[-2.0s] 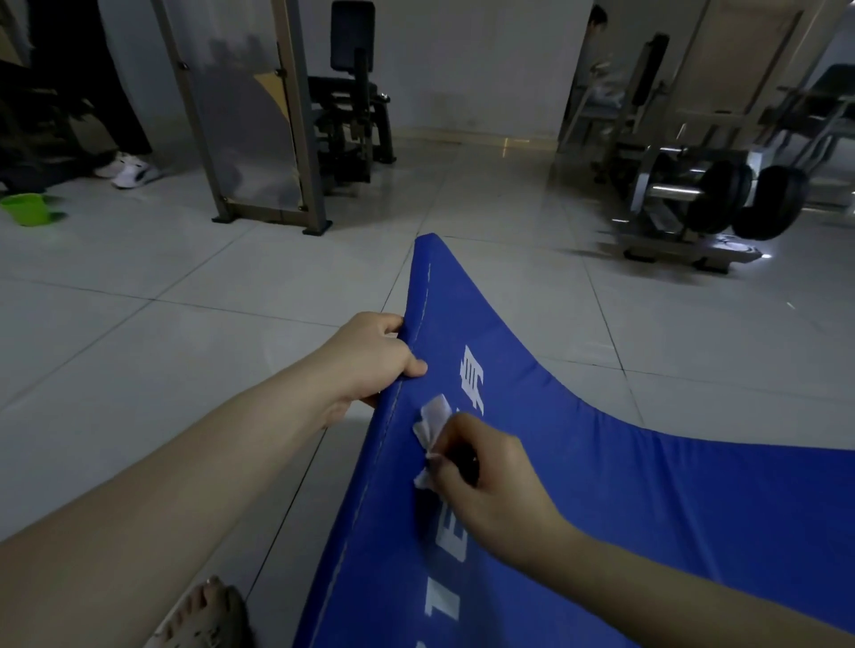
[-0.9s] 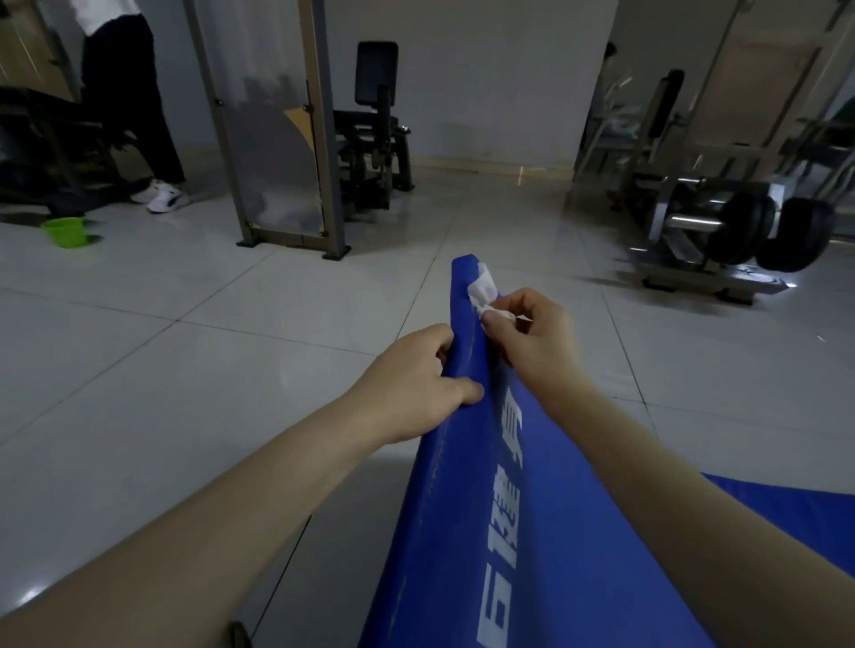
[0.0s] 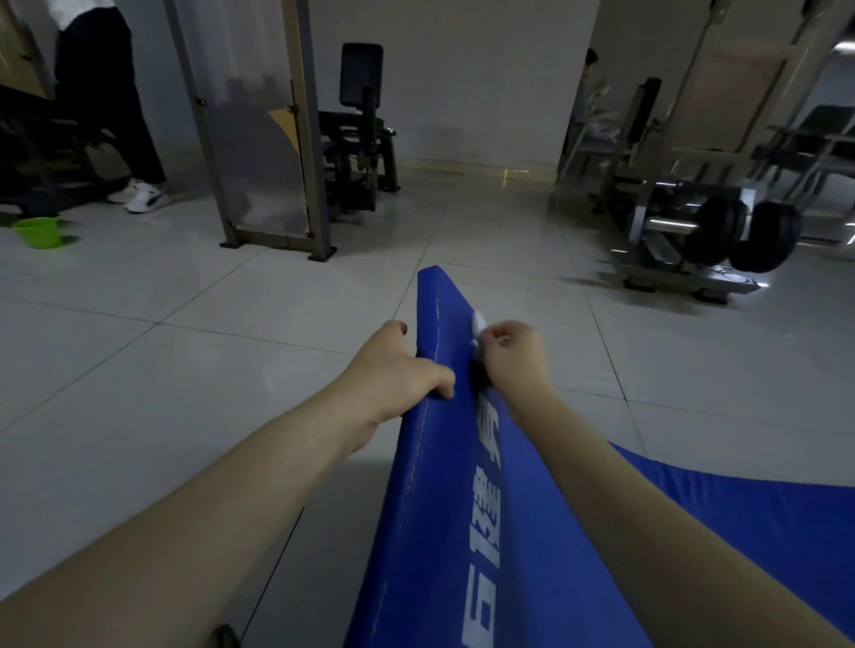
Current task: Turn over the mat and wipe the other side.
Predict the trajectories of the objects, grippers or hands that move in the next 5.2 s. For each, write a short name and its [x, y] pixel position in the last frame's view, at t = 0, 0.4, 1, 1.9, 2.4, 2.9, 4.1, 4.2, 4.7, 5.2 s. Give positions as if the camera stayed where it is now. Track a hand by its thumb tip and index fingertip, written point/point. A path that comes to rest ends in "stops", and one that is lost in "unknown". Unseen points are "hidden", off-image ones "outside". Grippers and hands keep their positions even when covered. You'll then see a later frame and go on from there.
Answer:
blue exercise mat: [588, 568] [574, 568] [573, 566] [591, 576] [589, 580] [590, 588] [685, 603] [687, 607] [690, 634] [686, 630]
white wipe: [478, 329] [433, 279] [430, 290] [459, 254] [480, 329] [477, 313] [511, 488] [445, 459] [524, 510] [489, 495]
left hand: [455, 385]/[429, 337] [452, 366]/[451, 335] [448, 374]/[453, 342] [467, 374]/[469, 334] [447, 373]/[448, 340] [446, 371]/[447, 337] [423, 327]/[418, 321] [421, 328]/[414, 323] [418, 325]/[411, 317] [422, 320]/[414, 315]
right hand: [483, 334]/[478, 344] [442, 290]/[438, 294] [444, 300]/[438, 309] [486, 256]/[477, 261] [483, 336]/[482, 351] [475, 317]/[479, 334] [512, 487]/[512, 503] [449, 446]/[451, 475] [520, 501]/[521, 524] [490, 495]/[496, 498]

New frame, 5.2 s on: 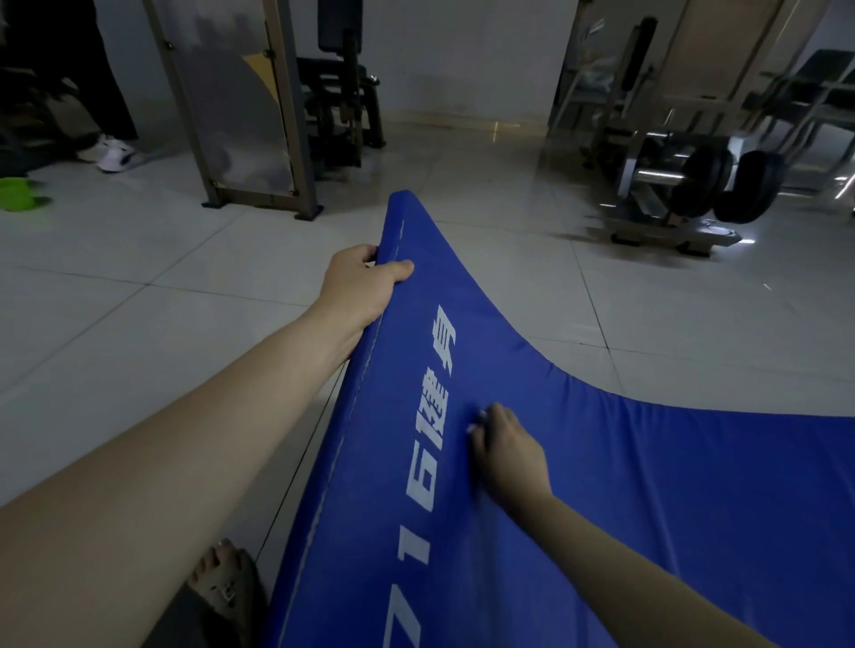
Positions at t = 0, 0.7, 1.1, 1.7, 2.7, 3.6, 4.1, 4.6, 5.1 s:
blue exercise mat: [641, 508] [540, 446] [548, 443] [548, 423] [537, 452] [538, 482] [630, 461] [567, 501] [565, 494]
white wipe: [478, 421] [427, 214] [451, 186] [458, 154] [430, 245] [442, 243] [410, 309] [431, 281] [436, 276]
left hand: [413, 258]/[407, 254] [427, 275]/[432, 241] [446, 275]/[459, 245] [448, 260]/[463, 230] [442, 285]/[444, 250] [433, 244]/[459, 269] [421, 279]/[442, 295] [432, 277]/[449, 294] [430, 282]/[446, 302]
right hand: [479, 421]/[484, 424] [424, 207]/[429, 230] [448, 186]/[456, 212] [458, 159]/[466, 176] [419, 247]/[424, 257] [440, 242]/[438, 251] [405, 308]/[407, 306] [421, 279]/[430, 294] [430, 274]/[442, 289]

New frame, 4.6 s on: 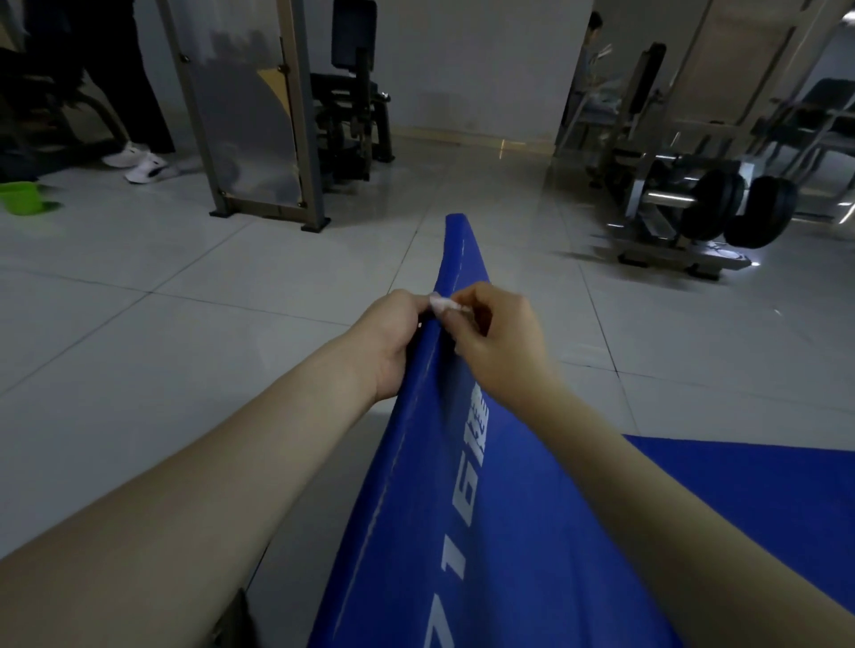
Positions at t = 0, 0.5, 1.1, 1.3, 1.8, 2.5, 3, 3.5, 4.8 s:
blue exercise mat: [588, 554] [586, 546] [657, 505] [668, 499] [647, 503] [589, 570] [612, 571] [601, 573] [602, 606]
white wipe: [445, 306] [449, 300] [411, 365] [421, 361] [432, 353] [467, 352] [491, 319] [461, 330] [453, 381]
left hand: [444, 301]/[463, 319] [443, 306]/[458, 327] [438, 303]/[452, 324] [444, 299]/[456, 319] [452, 301]/[462, 324] [467, 298]/[482, 325] [478, 327]/[504, 331] [468, 279]/[502, 332] [480, 285]/[500, 334]
right hand: [434, 304]/[442, 320] [444, 298]/[456, 314] [414, 367]/[423, 379] [421, 359]/[432, 370] [421, 352]/[434, 361] [464, 345]/[474, 360] [483, 312]/[488, 330] [456, 327]/[462, 340] [442, 381]/[444, 383]

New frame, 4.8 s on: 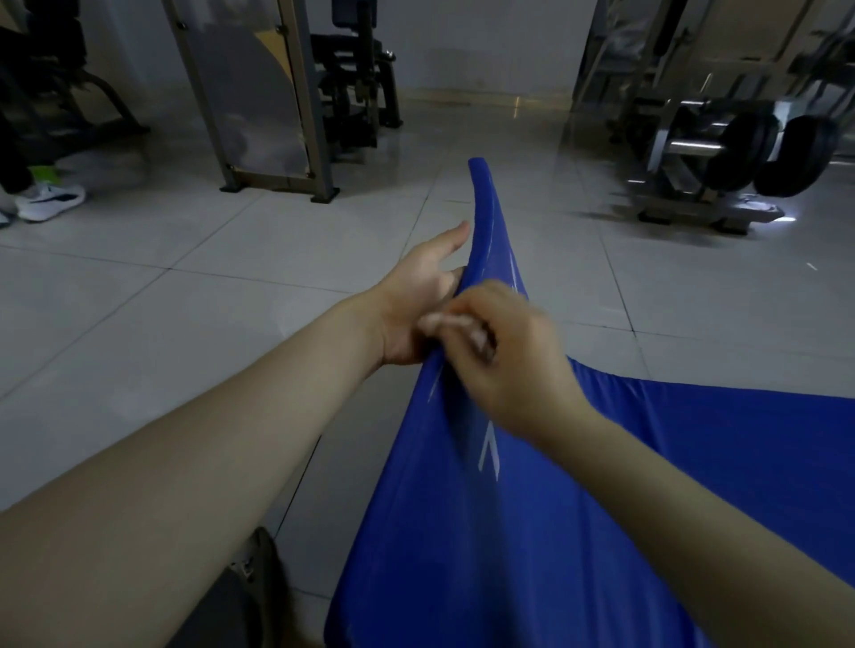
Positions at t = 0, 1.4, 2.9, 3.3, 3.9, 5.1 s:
blue exercise mat: [601, 534] [623, 535] [630, 478] [641, 466] [634, 476] [768, 569]
white wipe: [452, 325] [465, 307] [353, 486] [420, 366] [361, 439] [430, 406]
left hand: [478, 229]/[501, 281] [460, 271]/[479, 313] [453, 299]/[455, 317] [467, 322]/[467, 329] [462, 329]/[462, 326] [454, 319]/[458, 323]
right hand: [441, 325]/[443, 327] [464, 307]/[465, 314] [384, 482]/[355, 480] [425, 365]/[426, 378] [368, 431]/[367, 436] [423, 390]/[426, 434]

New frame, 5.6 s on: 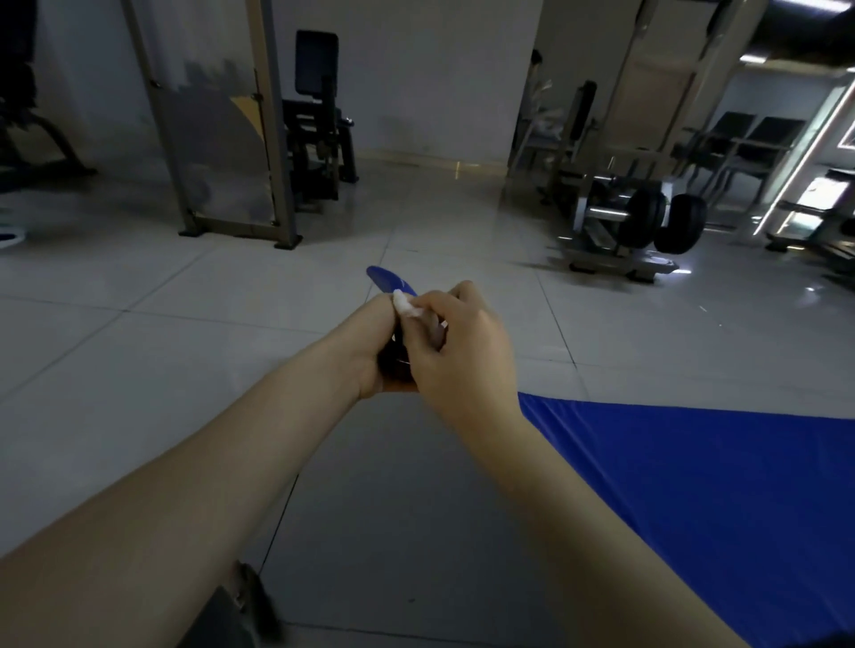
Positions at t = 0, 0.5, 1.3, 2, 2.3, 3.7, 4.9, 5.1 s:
blue exercise mat: [708, 501] [690, 476] [682, 492] [687, 501] [656, 486] [372, 438] stops
white wipe: [407, 306] [425, 321] [481, 409] [484, 418] [440, 375] [279, 548] [243, 542] [279, 547]
left hand: [433, 328]/[438, 330] [431, 326]/[442, 325] [427, 324]/[418, 326] [418, 319]/[405, 319] [388, 303]/[366, 304] [271, 534]/[273, 560] [245, 541]/[245, 547] [282, 549]/[285, 553]
right hand: [406, 304]/[410, 316] [432, 327]/[418, 318] [480, 403]/[484, 433] [481, 413]/[486, 437] [440, 371]/[438, 395] [278, 534]/[290, 551] [364, 568]/[388, 517] [364, 566]/[389, 518]

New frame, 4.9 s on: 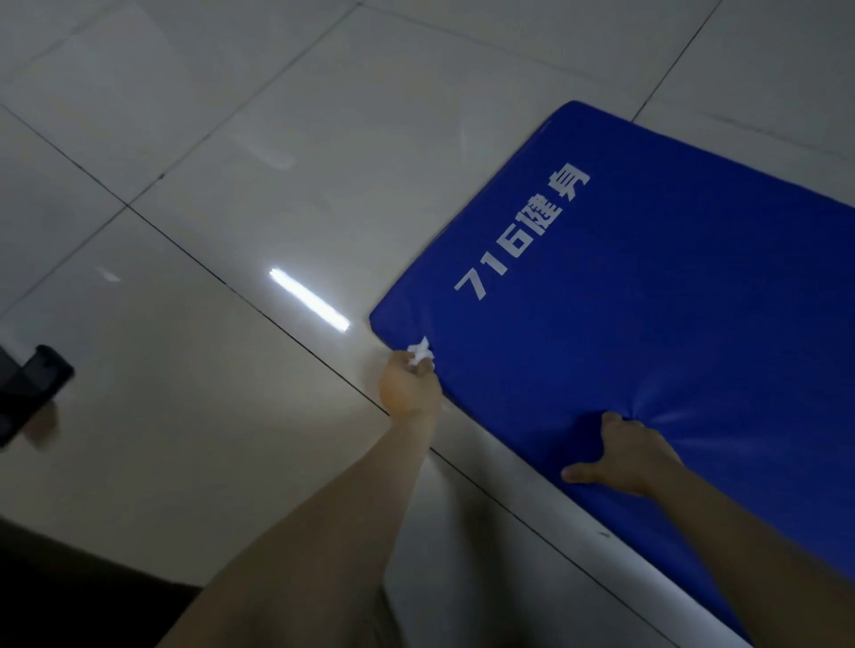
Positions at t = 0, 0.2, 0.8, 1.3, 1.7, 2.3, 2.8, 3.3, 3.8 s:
white wipe: [421, 353] [457, 380] [389, 326] [443, 389] [401, 335] [453, 376] [421, 354] [455, 379] [477, 403]
left hand: [423, 354]/[423, 359] [460, 385]/[462, 390] [389, 327]/[389, 334] [452, 386]/[453, 391] [408, 330]/[395, 332] [447, 362]/[456, 381] [416, 343]/[417, 352] [444, 380]/[446, 383] [483, 411]/[500, 433]
right hand: [553, 465]/[607, 410] [553, 463]/[607, 411] [556, 464]/[605, 415] [555, 465]/[605, 420] [556, 467]/[605, 417] [556, 467]/[603, 420] [558, 473]/[605, 423] [610, 557]/[670, 466] [642, 553]/[684, 471]

